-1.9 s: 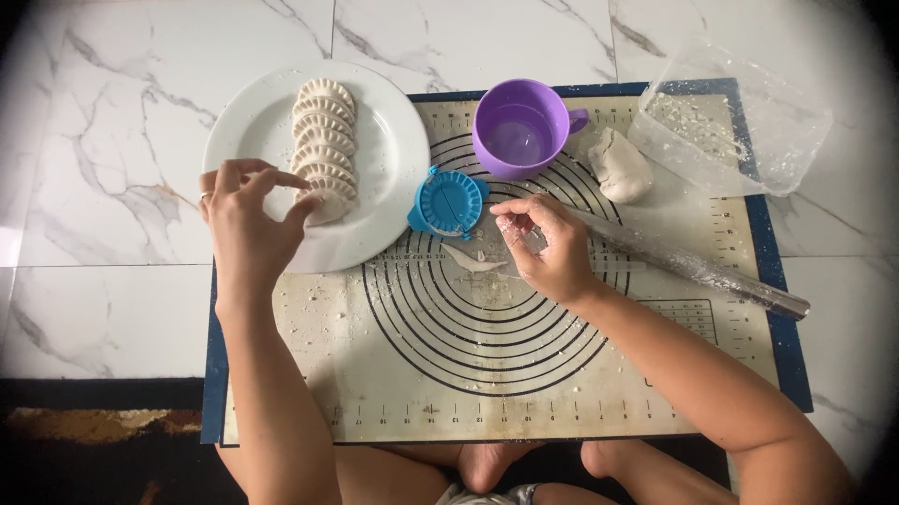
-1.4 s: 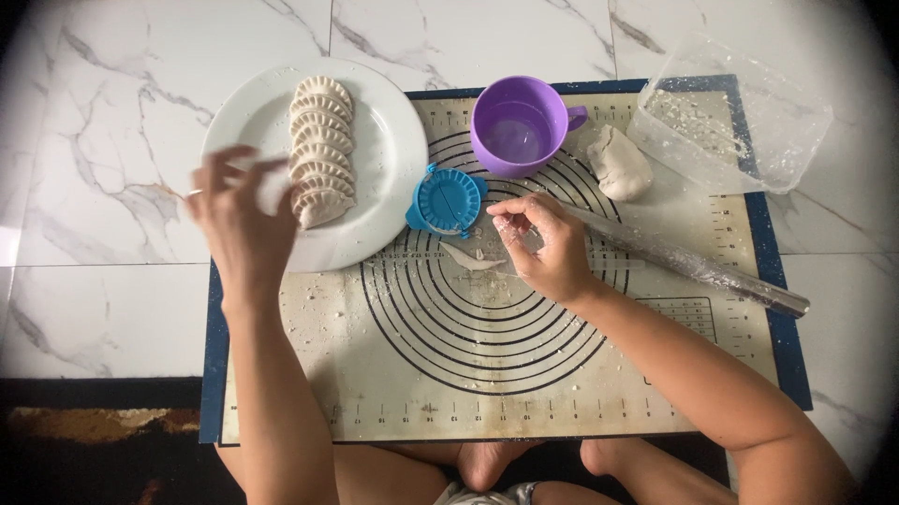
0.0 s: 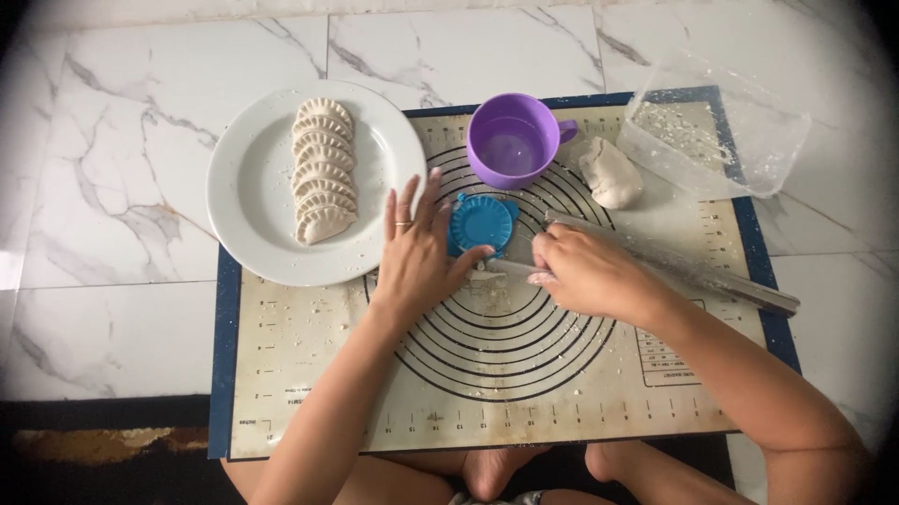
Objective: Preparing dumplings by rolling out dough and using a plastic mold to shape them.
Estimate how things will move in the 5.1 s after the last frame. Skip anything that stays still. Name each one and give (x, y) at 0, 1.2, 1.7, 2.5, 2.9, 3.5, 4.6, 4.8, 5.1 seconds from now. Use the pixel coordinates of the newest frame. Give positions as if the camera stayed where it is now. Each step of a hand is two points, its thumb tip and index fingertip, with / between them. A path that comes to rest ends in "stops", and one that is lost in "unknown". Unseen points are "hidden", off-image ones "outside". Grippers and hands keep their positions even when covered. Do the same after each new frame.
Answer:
blue plastic dumpling mold: (480, 224) (449, 246) (454, 259) (442, 254) (447, 255) (442, 247) (435, 247) (434, 248) (441, 252)
clear plastic knife: (525, 269) (486, 248) (489, 232) (482, 240) stops
left hand: (493, 247)/(451, 205) (442, 255)/(447, 200) (464, 273)/(475, 221) (441, 242)/(467, 228) (447, 246)/(471, 232) (431, 235)/(465, 224) (415, 241)/(457, 220) (420, 239)/(453, 211) (436, 245)/(459, 218)
right hand: (545, 277)/(545, 267) (480, 263)/(478, 221) (497, 250)/(497, 232) (517, 247)/(498, 237) (514, 259)/(510, 251) (513, 244)/(511, 240) (501, 257)/(505, 249) (511, 258)/(514, 246) (505, 252)/(509, 245)

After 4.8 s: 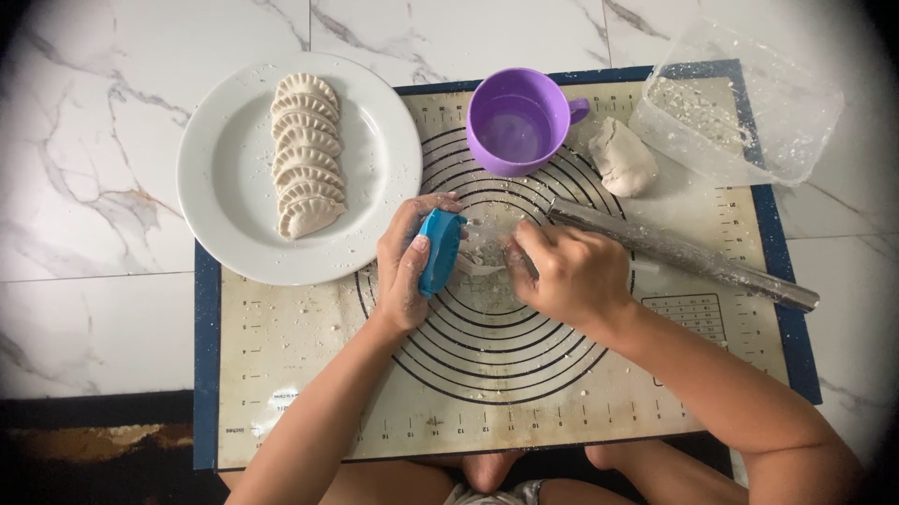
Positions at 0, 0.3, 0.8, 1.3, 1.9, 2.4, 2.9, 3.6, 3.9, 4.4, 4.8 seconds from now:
blue plastic dumpling mold: (440, 251) (447, 254) (445, 252) (447, 249) (439, 249) (438, 246) (430, 240) (460, 265) (463, 273) (467, 283) (472, 294)
clear plastic knife: (499, 240) (496, 238) (496, 235) (497, 247) (491, 234) (487, 243) (487, 242) (490, 235) (490, 240) (486, 250) (486, 264)
left hand: (424, 240)/(459, 205) (441, 245)/(465, 212) (435, 240)/(466, 211) (455, 246)/(465, 208) (430, 235)/(461, 206) (428, 233)/(459, 205) (399, 226)/(445, 200) (424, 213)/(482, 252) (430, 228)/(491, 252) (469, 240)/(486, 281) (453, 239)/(491, 281)
right hand: (521, 253)/(524, 240) (515, 247)/(519, 238) (510, 240)/(518, 233) (509, 253)/(524, 255) (511, 244)/(517, 234) (499, 247)/(513, 248) (498, 247)/(517, 253) (514, 246)/(511, 235) (515, 248)/(511, 241) (514, 251)/(508, 249) (518, 248)/(505, 251)

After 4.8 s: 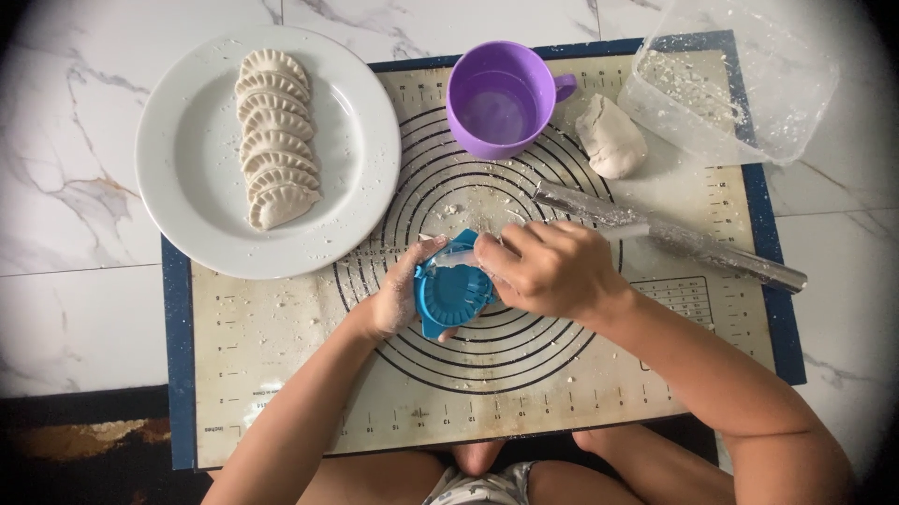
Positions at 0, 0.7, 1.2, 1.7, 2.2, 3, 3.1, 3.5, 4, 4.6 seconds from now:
blue plastic dumpling mold: (452, 288) (442, 267) (449, 282) (451, 286) (456, 283) (454, 295) (456, 298) (454, 288) (445, 257) (432, 247)
clear plastic knife: (466, 257) (470, 233) (462, 244) (463, 245) (497, 245) (497, 252) (495, 249) (487, 278) (479, 258) (452, 279)
left hand: (431, 231)/(473, 273) (407, 212)/(469, 262) (422, 232)/(467, 248) (415, 234)/(457, 241) (455, 242)/(484, 253) (453, 282)/(470, 254) (436, 248)/(483, 257) (429, 242)/(469, 243) (426, 224)/(478, 203) (408, 256)/(449, 200)
right hand: (499, 240)/(486, 242) (504, 236)/(493, 235) (500, 245)/(488, 245) (484, 237)/(480, 238) (490, 228)/(491, 228) (487, 243)/(492, 243) (481, 248)/(490, 248) (481, 288)/(502, 261) (475, 274)/(487, 254) (468, 281)/(470, 272)

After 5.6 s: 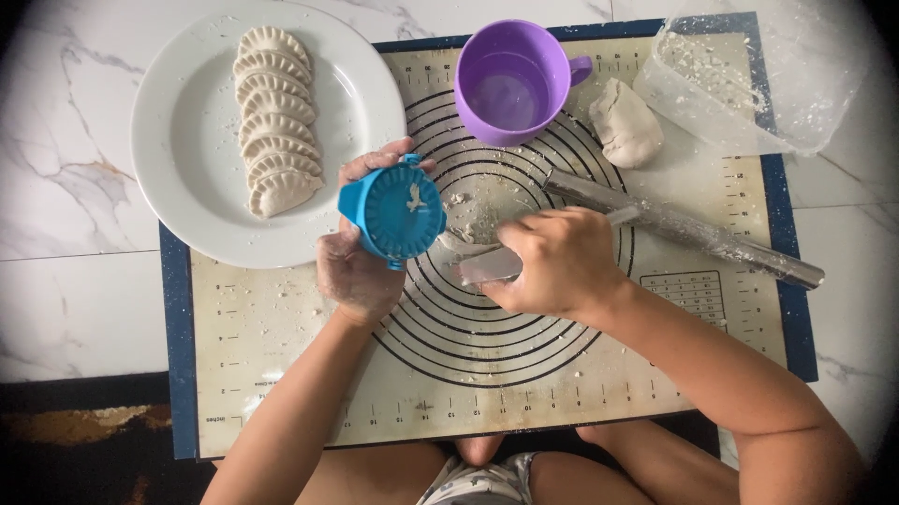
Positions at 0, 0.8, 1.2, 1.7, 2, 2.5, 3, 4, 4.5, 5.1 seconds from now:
blue plastic dumpling mold: (398, 212) (425, 218) (448, 240) (436, 243) (438, 240) (429, 258) (437, 260) (416, 247) (409, 236) (336, 195)
clear plastic knife: (499, 262) (483, 257) (461, 263) (449, 284) (450, 282) (437, 295) (604, 293) (599, 283) (612, 297) (597, 249)
left hand: (353, 238)/(386, 163) (354, 229)/(427, 153) (413, 256)/(457, 180) (405, 246)/(448, 189) (389, 236)/(454, 189) (401, 270)/(445, 201) (442, 298)/(466, 226) (385, 273)/(440, 202) (382, 262)/(419, 193) (248, 192)/(305, 143)
right hand: (469, 277)/(508, 251) (485, 275)/(487, 249) (476, 265)/(467, 263) (469, 286)/(462, 288) (492, 273)/(451, 265) (458, 293)/(446, 295) (488, 288)/(449, 285) (472, 282)/(460, 283) (481, 272)/(457, 266) (517, 199)/(500, 182)

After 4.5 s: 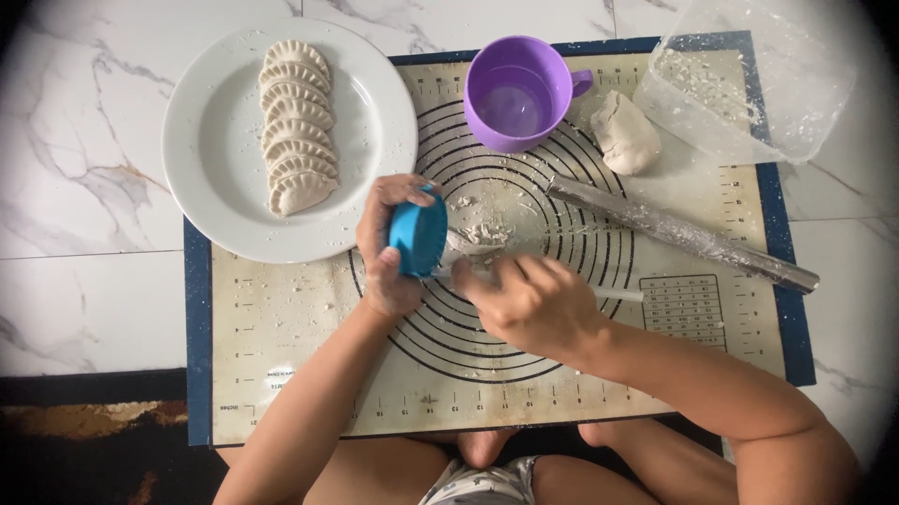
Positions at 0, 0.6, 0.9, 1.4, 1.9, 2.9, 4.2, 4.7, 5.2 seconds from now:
blue plastic dumpling mold: (419, 233) (354, 205) (342, 186) (418, 192) (402, 177) stops
clear plastic knife: (607, 292) (596, 252) (591, 234) (619, 277) stops
large lump of dough: (625, 135) (625, 135) (625, 135) (625, 135) (605, 127) (464, 210) (473, 225) (421, 192) (425, 200)
small piece of dough: hidden hidden hidden hidden hidden hidden (517, 193) (501, 200) (479, 262)
left hand: (394, 256)/(428, 196) (274, 191)/(326, 148) (284, 158)/(293, 142) (433, 166)/(391, 121) (459, 201)/(461, 178) (484, 236)/(465, 193) (488, 247)/(478, 206) (439, 209)/(419, 178) (447, 215)/(428, 181)
right hand: (485, 271)/(461, 265) (518, 205)/(502, 190) (498, 227)/(477, 226) (596, 138)/(616, 105) (589, 151)/(626, 108) (492, 247)/(495, 176) (514, 199)/(498, 191) (499, 211)/(485, 197) (477, 247)/(485, 226)

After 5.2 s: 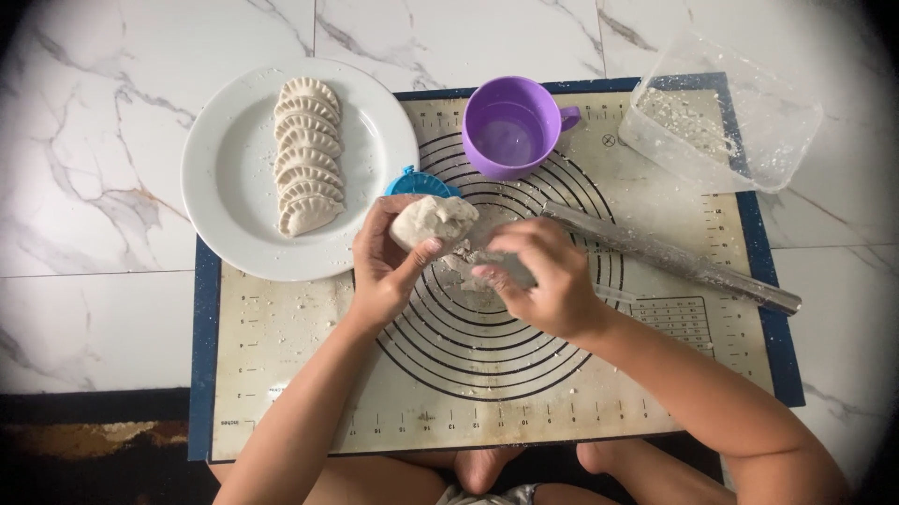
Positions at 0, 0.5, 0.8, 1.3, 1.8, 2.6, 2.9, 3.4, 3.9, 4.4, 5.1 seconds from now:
clear plastic knife: (607, 293) (607, 293) (607, 293) (607, 293) (607, 293) (607, 293) (607, 293) (607, 293) (607, 293) (607, 293) (531, 243)
large lump of dough: (434, 223) (457, 255) (455, 255) (448, 242) (422, 223) (425, 224) (433, 222) (516, 209) (610, 176) (607, 161) (607, 161)
left hand: (453, 238)/(435, 207) (477, 274)/(465, 238) (478, 275)/(466, 240) (468, 262)/(453, 226) (441, 235)/(422, 210) (447, 236)/(424, 210) (449, 238)/(421, 205) (489, 270)/(457, 195) (486, 282)/(479, 240) (478, 286)/(465, 248) (472, 279)/(461, 251)
right hand: (480, 269)/(488, 249) (495, 251)/(487, 233) (492, 257)/(490, 235) (523, 223)/(507, 211) (475, 298)/(455, 270) (459, 273)/(452, 262) (459, 283)/(454, 245) (520, 230)/(520, 199) (620, 196)/(631, 167) (553, 239)/(552, 225) (540, 251)/(552, 252)

